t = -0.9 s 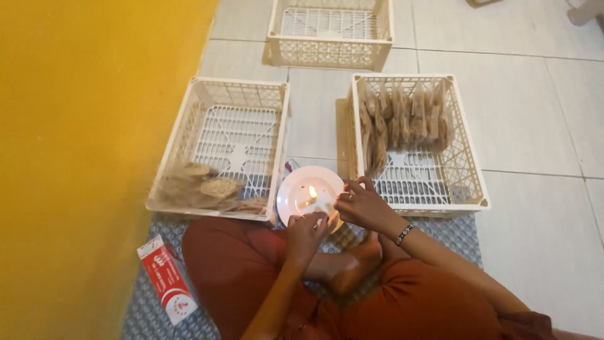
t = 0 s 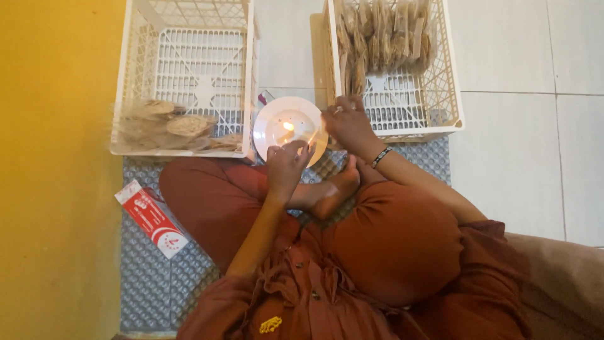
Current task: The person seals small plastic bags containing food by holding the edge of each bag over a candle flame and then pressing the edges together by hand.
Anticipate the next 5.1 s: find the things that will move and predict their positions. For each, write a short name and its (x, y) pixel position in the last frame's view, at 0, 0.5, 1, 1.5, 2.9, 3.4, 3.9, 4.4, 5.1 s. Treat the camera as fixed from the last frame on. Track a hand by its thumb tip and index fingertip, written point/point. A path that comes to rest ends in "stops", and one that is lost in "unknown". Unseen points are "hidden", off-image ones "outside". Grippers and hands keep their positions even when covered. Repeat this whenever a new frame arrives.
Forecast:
small clear plastic bag of food: (318, 138) (314, 148) (315, 148) (315, 136) (320, 138) (309, 157) (308, 161) (307, 155) (307, 149)
left hand: (309, 146)/(306, 144) (309, 144)/(306, 143) (310, 144)/(310, 144) (293, 146)/(294, 146) (301, 149)/(300, 147) (303, 154)/(301, 149) (304, 151)/(303, 150) (298, 149)/(297, 147) (288, 143)/(289, 143)
right hand: (327, 123)/(327, 119) (318, 142)/(316, 130) (318, 135)/(316, 137) (332, 114)/(333, 111) (332, 113)/(335, 109) (312, 145)/(316, 148) (308, 151)/(314, 153) (312, 147)/(315, 146) (319, 138)/(318, 136)

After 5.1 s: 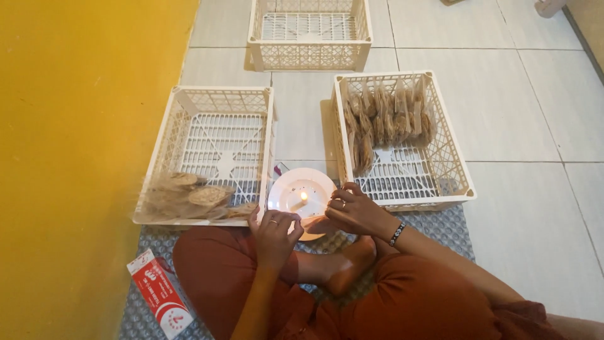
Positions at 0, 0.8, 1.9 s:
left hand: (297, 219)/(298, 218) (314, 213)/(307, 201) (297, 226)/(306, 223)

